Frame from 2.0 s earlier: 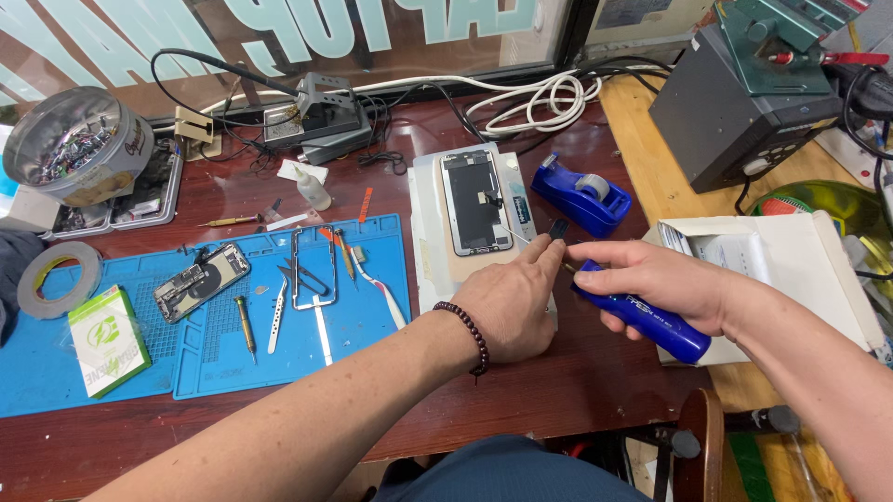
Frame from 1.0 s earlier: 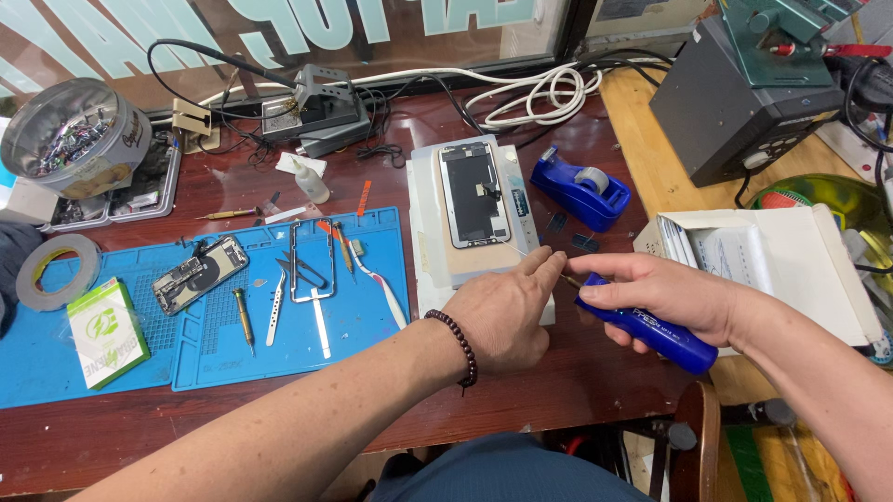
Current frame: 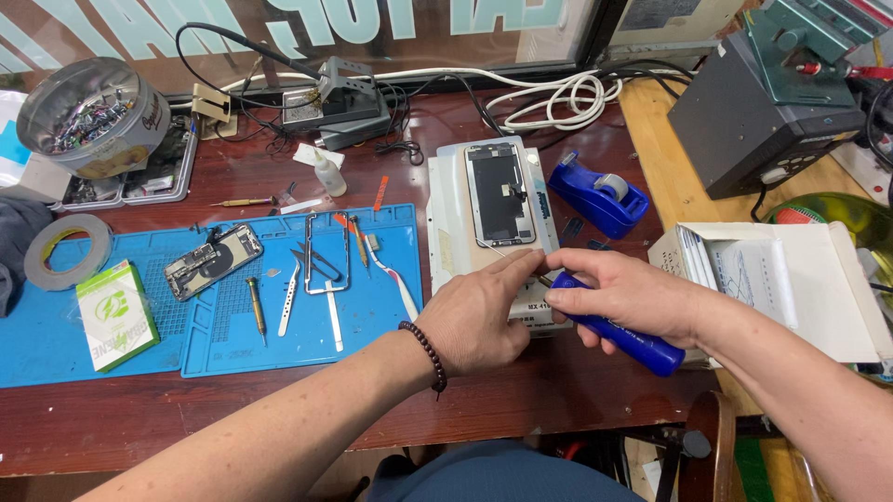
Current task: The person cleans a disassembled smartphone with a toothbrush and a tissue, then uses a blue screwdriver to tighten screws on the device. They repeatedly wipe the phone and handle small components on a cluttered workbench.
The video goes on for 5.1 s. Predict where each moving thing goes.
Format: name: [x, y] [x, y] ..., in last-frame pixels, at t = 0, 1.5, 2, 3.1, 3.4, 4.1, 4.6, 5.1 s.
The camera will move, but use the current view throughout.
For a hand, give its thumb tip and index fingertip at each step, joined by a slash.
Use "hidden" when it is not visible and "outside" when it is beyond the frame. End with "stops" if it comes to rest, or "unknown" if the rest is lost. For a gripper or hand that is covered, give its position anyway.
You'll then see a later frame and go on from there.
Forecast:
blue electric screwdriver: [618, 326] [546, 257] [584, 246] [216, 182] [236, 191] [205, 189] stops
pink and white toothbrush: [393, 273] [393, 273] [393, 273] [393, 273] [393, 273] [393, 273] [393, 282] [443, 157]
left hand: [509, 327]/[531, 250] [424, 177]/[442, 176] [305, 162]/[361, 190] [234, 197]/[223, 178] [249, 203]/[237, 185] [363, 210]/[364, 203] [405, 294]/[395, 311] [461, 182]/[454, 189]
right hand: [544, 295]/[532, 275] [476, 262]/[476, 219] [504, 239]/[493, 205] [364, 257]/[369, 248] [613, 132]/[599, 154] [583, 275]/[559, 316] [588, 259]/[591, 276] [496, 202]/[490, 159]

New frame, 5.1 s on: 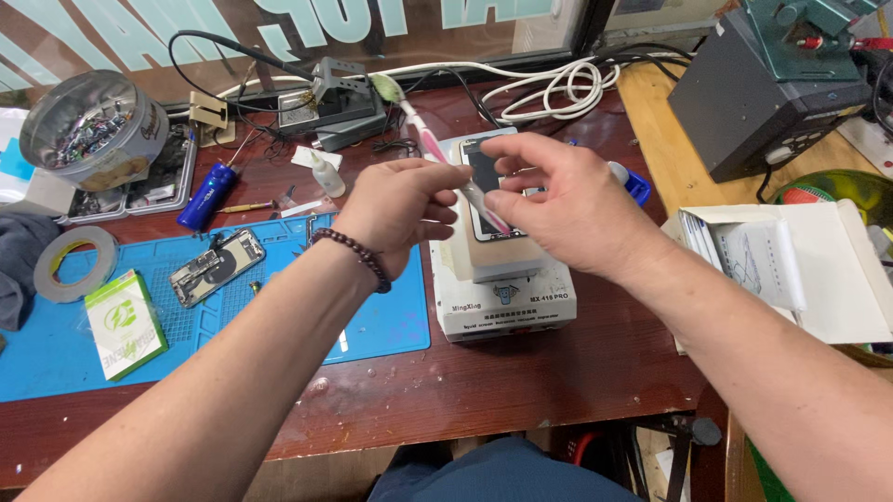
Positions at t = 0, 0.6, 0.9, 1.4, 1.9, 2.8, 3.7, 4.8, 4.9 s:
pink and white toothbrush: [435, 151] [505, 158] [499, 145] [526, 130] [523, 143] [562, 138] [563, 172] [603, 229] [586, 242]
left hand: [458, 176]/[452, 185] [484, 129]/[485, 143] [467, 130]/[471, 139] [458, 165]/[435, 148] [469, 163]/[452, 156] [444, 178]/[443, 142] [446, 201]/[445, 160] [450, 203]/[425, 182] [451, 203]/[427, 183]
right hand: [493, 195]/[485, 152] [550, 216]/[541, 193] [530, 204]/[522, 184] [552, 166]/[550, 155] [549, 175]/[549, 166] [577, 166]/[578, 155] [575, 203]/[578, 194] [606, 259]/[601, 246] [599, 266]/[594, 252]

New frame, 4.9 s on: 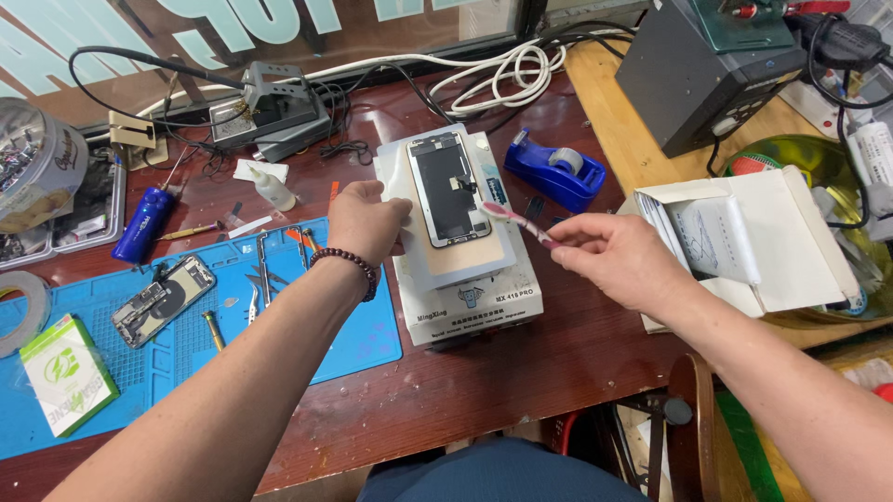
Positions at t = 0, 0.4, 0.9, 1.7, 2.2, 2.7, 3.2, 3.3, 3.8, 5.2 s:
pink and white toothbrush: [543, 237] [503, 233] [481, 232] [507, 136] [535, 169] [514, 151] [335, 218] [319, 250] [271, 234] [166, 198]
left hand: [407, 205]/[381, 186] [407, 219]/[390, 203] [401, 225]/[394, 209] [440, 198]/[417, 166] [458, 226]/[416, 183] [378, 196]/[373, 219] [339, 218]/[347, 219] [311, 229]/[319, 239] [257, 215]/[261, 230] [271, 187]/[272, 192]
right hand: [561, 255]/[556, 241] [519, 246]/[514, 229] [499, 234]/[493, 222] [521, 158]/[516, 151] [548, 194]/[541, 184] [518, 174]/[511, 160] [356, 248]/[353, 226] [354, 257]/[353, 238] [301, 247]/[309, 242] [248, 207]/[252, 161]

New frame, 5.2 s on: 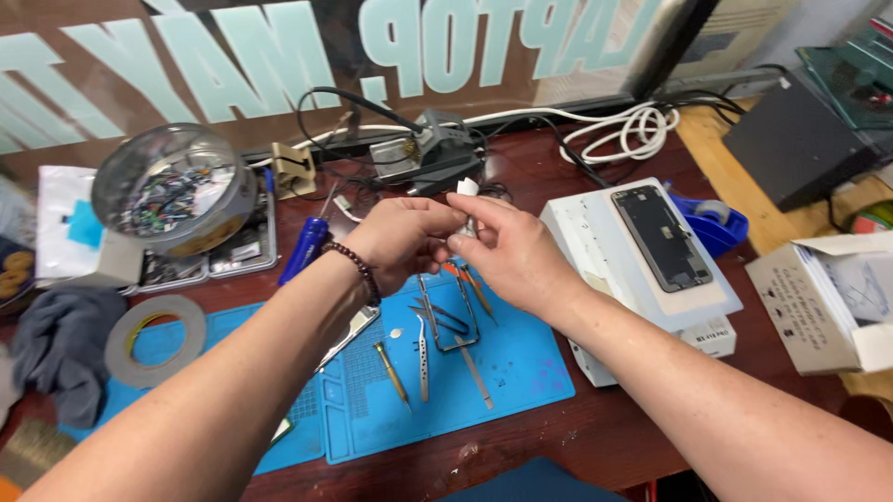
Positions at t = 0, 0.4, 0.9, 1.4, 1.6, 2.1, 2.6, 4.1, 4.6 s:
small white tissue: [467, 195] [425, 246] [313, 293] [91, 367] [77, 369] [108, 345] [220, 310] [522, 155] [490, 139]
yellow spray can: hidden outside outside outside outside outside outside [479, 184] [489, 182]
left hand: [457, 224]/[455, 228] [412, 239]/[411, 246] [309, 282]/[310, 287] outside outside outside outside [495, 172]/[452, 121] [509, 172]/[470, 146]
right hand: [459, 242]/[455, 199] [427, 257]/[409, 229] [305, 287]/[310, 275] [84, 351]/[95, 345] [73, 354]/[84, 345] [103, 327]/[114, 323] [216, 289]/[222, 287] [521, 148]/[521, 146] [492, 140]/[487, 130]

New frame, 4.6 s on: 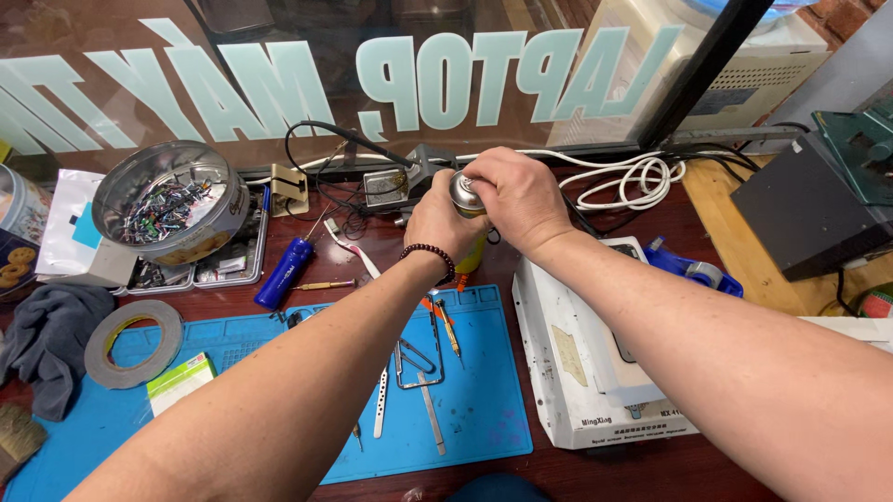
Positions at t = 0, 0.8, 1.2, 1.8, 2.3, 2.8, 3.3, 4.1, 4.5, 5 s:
small white tissue: [470, 183] [476, 176] [478, 173] [674, 267] [635, 294] [626, 312] [626, 315] [628, 314] [657, 294] [641, 260]
left hand: [493, 213]/[458, 183] [495, 220]/[458, 181] [458, 256]/[438, 231] [526, 282]/[522, 268] [560, 308]/[527, 263] [571, 311]/[528, 259] [558, 305]/[539, 255] [558, 306]/[545, 256] [561, 283]/[552, 280] [554, 277]/[548, 277]
right hand: [474, 183]/[469, 173] [474, 181]/[473, 175] [486, 179]/[483, 168] [680, 260]/[678, 252] [642, 299]/[638, 290] [639, 316]/[632, 305] [640, 317]/[635, 310] [641, 317]/[635, 309] [658, 289]/[654, 288] [643, 253]/[639, 252]

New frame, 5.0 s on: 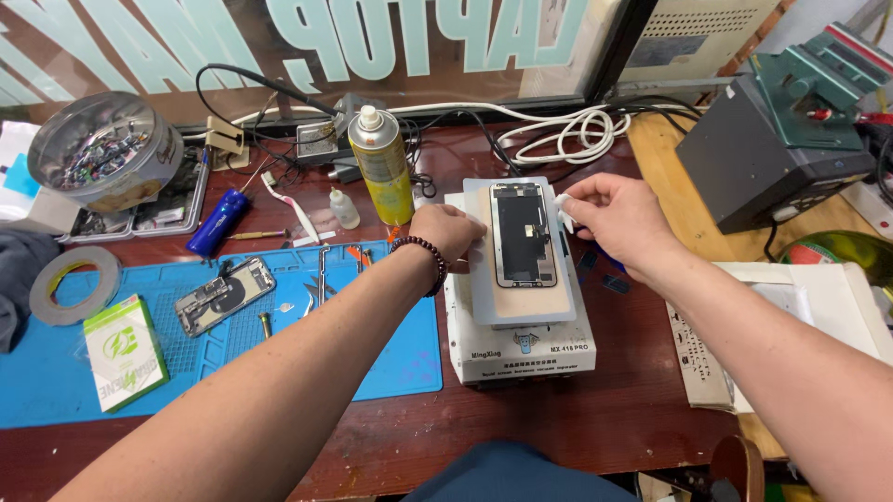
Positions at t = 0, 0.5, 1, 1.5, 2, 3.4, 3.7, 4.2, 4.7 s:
small white tissue: [565, 209] [525, 188] [561, 243] [540, 264] [540, 263] [546, 244] [546, 255] [545, 246] [545, 254]
left hand: [483, 229]/[479, 230] [477, 242]/[462, 242] [467, 236]/[456, 204] [467, 241]/[474, 201] stops
right hand: [565, 202]/[564, 202] [532, 188]/[530, 181] [563, 239]/[563, 234] [555, 265]/[549, 258] [558, 264]/[553, 257] [557, 243]/[555, 236] [557, 251]/[551, 246] stops

